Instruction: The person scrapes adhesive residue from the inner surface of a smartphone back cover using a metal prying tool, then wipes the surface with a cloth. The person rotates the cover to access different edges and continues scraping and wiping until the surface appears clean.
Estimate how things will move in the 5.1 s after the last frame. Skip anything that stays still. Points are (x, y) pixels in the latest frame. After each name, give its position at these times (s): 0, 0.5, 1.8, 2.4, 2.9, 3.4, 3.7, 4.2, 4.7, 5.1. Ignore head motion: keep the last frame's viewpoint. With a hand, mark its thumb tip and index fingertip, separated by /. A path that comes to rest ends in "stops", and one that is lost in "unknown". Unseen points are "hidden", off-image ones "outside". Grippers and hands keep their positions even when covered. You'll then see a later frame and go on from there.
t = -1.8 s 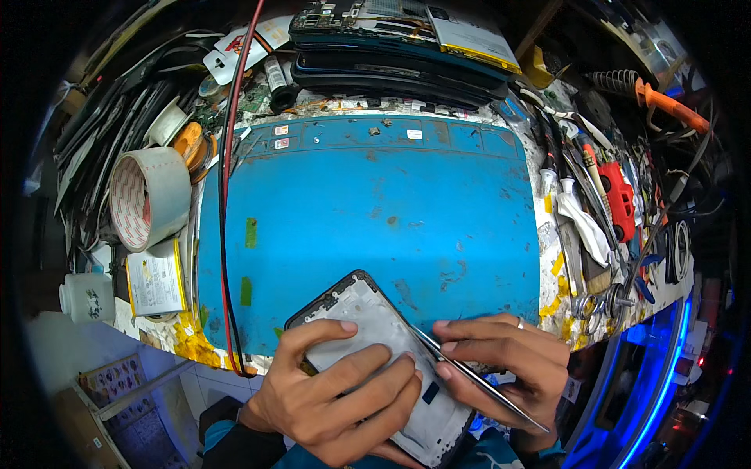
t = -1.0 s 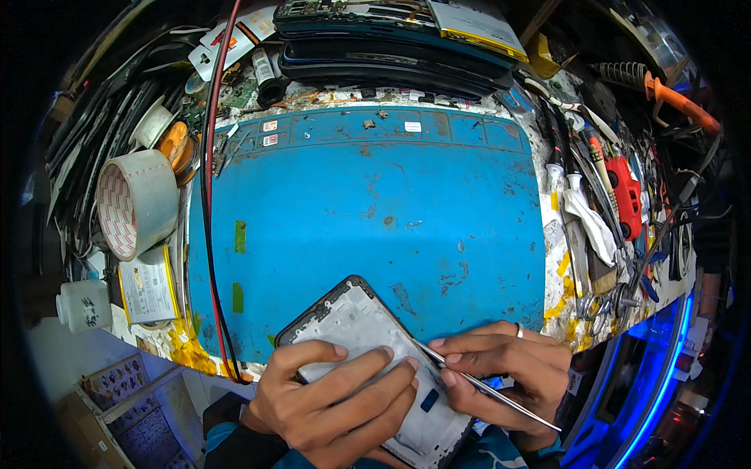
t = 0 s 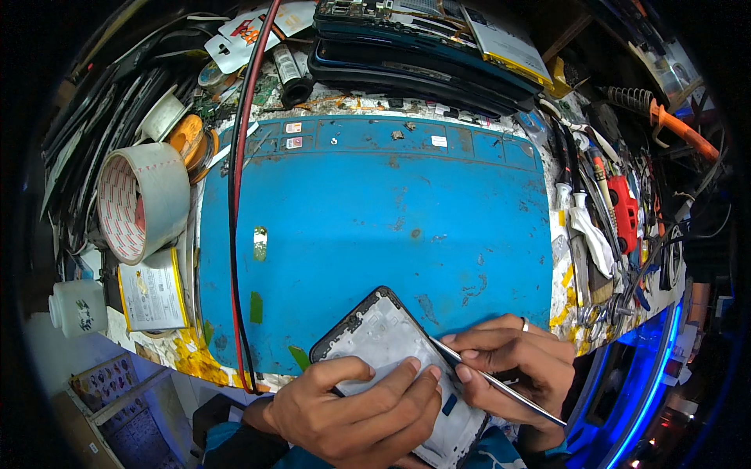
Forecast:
metal tweezers: (493, 381) (500, 376) (491, 344) (497, 338) (516, 356) (524, 379) (533, 394) (540, 402) (550, 418) (582, 417)
left hand: (452, 464)/(428, 402) (450, 458)/(423, 400) (456, 461)/(425, 399) (450, 455)/(423, 395) (448, 446)/(421, 393) (447, 442)/(418, 387) (447, 441)/(416, 390) (446, 442)/(415, 389) (448, 446)/(414, 387) (440, 460)/(415, 390)
right hand: (453, 371)/(469, 360) (446, 357)/(472, 361) (444, 331)/(463, 335) (456, 339)/(476, 336) (454, 355)/(476, 348) (471, 375)/(485, 365) (485, 386)/(492, 377) (496, 402)/(497, 392) (506, 415)/(514, 410) (544, 424)/(549, 405)

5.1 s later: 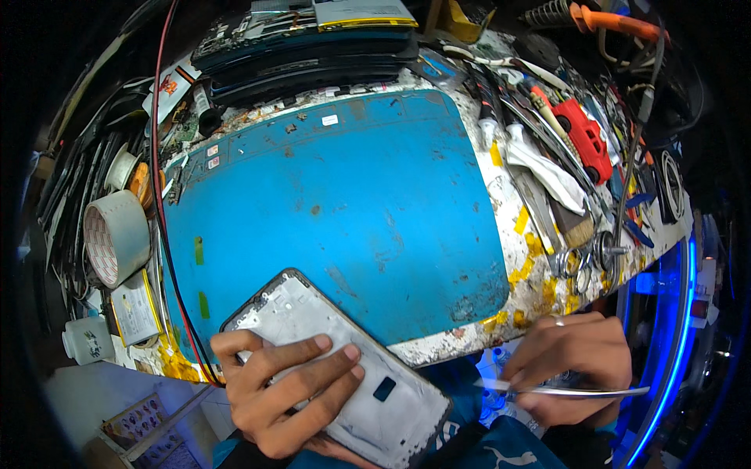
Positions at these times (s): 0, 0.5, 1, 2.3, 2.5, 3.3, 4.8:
gray smartphone cover with black rim: (333, 369) (326, 386) (333, 396) (342, 403) (348, 417) (356, 413) (352, 412)
metal tweezers: (563, 392) (467, 412) (450, 353) (441, 329) (439, 353) (433, 286) (416, 269)
left hand: (396, 449)/(354, 371) (335, 408)/(346, 405) (362, 421)/(375, 416) (364, 427)/(374, 436) (375, 433)/(380, 449) (390, 434)/(383, 438) (390, 442)/(369, 437)
right hand: (513, 404)/(513, 379) (421, 431)/(428, 416) (381, 362)/(429, 335) (388, 333)/(414, 289) (385, 360)/(390, 336) (338, 332)/(349, 319) (339, 325)/(346, 320)

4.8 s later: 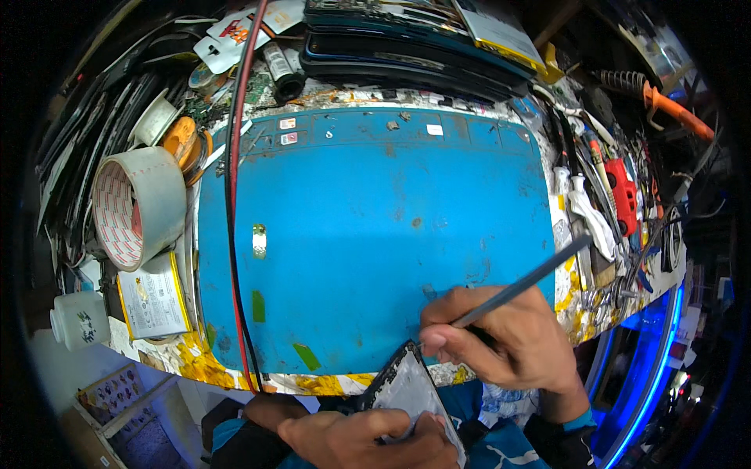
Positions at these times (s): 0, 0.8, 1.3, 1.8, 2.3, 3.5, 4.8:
gray smartphone cover with black rim: (411, 420) (396, 413) (394, 373) (407, 421) (413, 420) (412, 419) (419, 415)
metal tweezers: (505, 295) (426, 273) (387, 254) (467, 273) (486, 273) (458, 405) (451, 405)
left hand: (447, 446)/(428, 443) (431, 444)/(420, 447) outside/(421, 420) (426, 437)/(414, 445) (424, 432)/(417, 446) (437, 437)/(427, 439) (436, 441)/(433, 435)
right hand: (425, 341)/(427, 335) (407, 345)/(405, 326) (385, 343)/(395, 328) (409, 340)/(419, 338) (414, 338)/(422, 336) (433, 360)/(435, 347) (423, 356)/(442, 343)

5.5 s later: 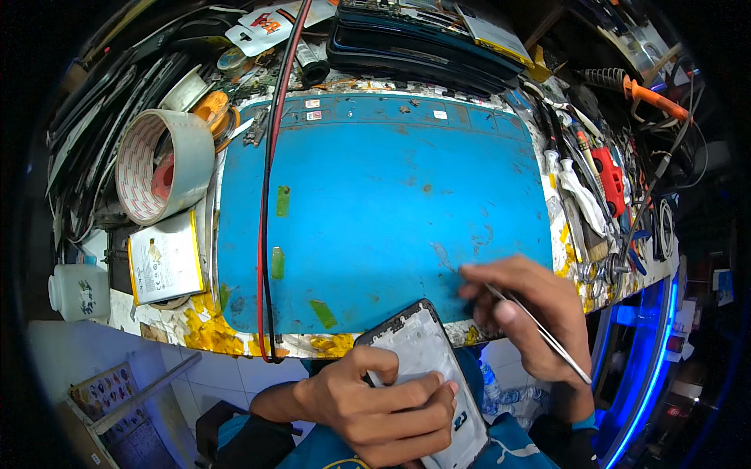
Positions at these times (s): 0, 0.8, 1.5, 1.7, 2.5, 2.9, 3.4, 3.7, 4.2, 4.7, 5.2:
gray smartphone cover with black rim: (420, 393) (434, 383) (430, 388) (429, 388) (427, 391) (425, 390) (422, 401) (379, 408) (331, 397) (375, 416) (423, 390)
metal tweezers: (537, 328) (492, 354) (492, 358) (489, 357) (486, 355) (491, 345) (497, 344) (554, 352) (515, 349) (495, 342) (537, 318)
left hand: (440, 401)/(438, 409) (477, 399)/(463, 405) (457, 400)/(452, 414) (456, 398)/(451, 410) (451, 413)/(450, 409) (451, 409)/(447, 411) (441, 436)/(435, 405) (398, 400)/(388, 384) (329, 400)/(356, 364) (289, 390)/(279, 279) (484, 419)/(432, 377)
right hand: (480, 307)/(473, 281) (463, 351)/(470, 338) (461, 352)/(469, 338) (459, 346)/(468, 329) (448, 341)/(467, 334) (449, 334)/(468, 324) (469, 321)/(464, 290) (498, 369)/(487, 305) (461, 365)/(466, 325) (444, 365)/(451, 359) (474, 404)/(481, 322)

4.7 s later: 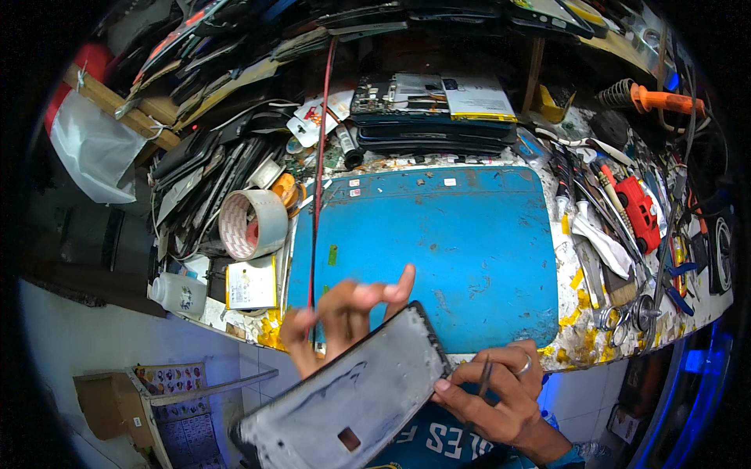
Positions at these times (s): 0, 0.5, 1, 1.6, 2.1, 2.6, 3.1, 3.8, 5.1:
gray smartphone cover with black rim: (347, 399) (366, 381) (365, 353) (343, 356) (341, 356) (344, 359) (363, 382) (384, 379) (398, 407)
metal tweezers: (485, 381) (521, 363) (561, 339) (530, 324) (515, 298) (522, 311) (523, 317) (524, 328) (525, 329)
left hand: (290, 353)/(294, 299) (434, 434)/(342, 356) (292, 369)/(350, 344) (319, 304)/(392, 321) (310, 296)/(391, 336) (264, 297)/(372, 331) (310, 369)/(368, 346) (454, 412)/(397, 366) (407, 448)/(389, 378)
right hand: (438, 392)/(437, 386) (443, 426)/(466, 360) (486, 398)/(487, 367) (467, 354)/(476, 333) (450, 337)/(464, 330) (444, 343)/(464, 334) (442, 351)/(460, 343) (444, 360)/(455, 354) (442, 363)/(455, 356)

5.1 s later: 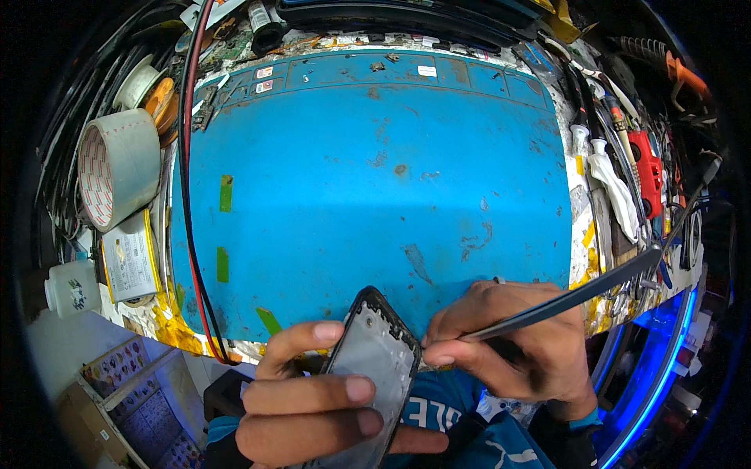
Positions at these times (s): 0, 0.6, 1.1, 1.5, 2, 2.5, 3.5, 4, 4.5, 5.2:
gray smartphone cover with black rim: (358, 405) (355, 405) (329, 412) (308, 412) (309, 411) (316, 413) (313, 436) outside (174, 392) (166, 316)
metal tweezers: (546, 310) (538, 307) (555, 311) (539, 291) (534, 287) (526, 283) (598, 298) (522, 356) (406, 403) hidden
left hand: (378, 444)/(342, 379) (431, 446)/(376, 447) outside/(306, 374) (160, 402)/(329, 359) (147, 394)/(302, 355) (171, 416)/(326, 369) outside/(258, 450) outside (264, 464)/(76, 348) (238, 312)/(129, 252)
right hand: (422, 359)/(441, 347) (426, 364)/(454, 352) (441, 348)/(462, 328) (422, 342)/(436, 334) (421, 348)/(434, 342) (420, 349)/(434, 340) (500, 305)/(509, 292) (411, 424)/(472, 346) (386, 420)/(381, 400) (293, 336)/(292, 328)

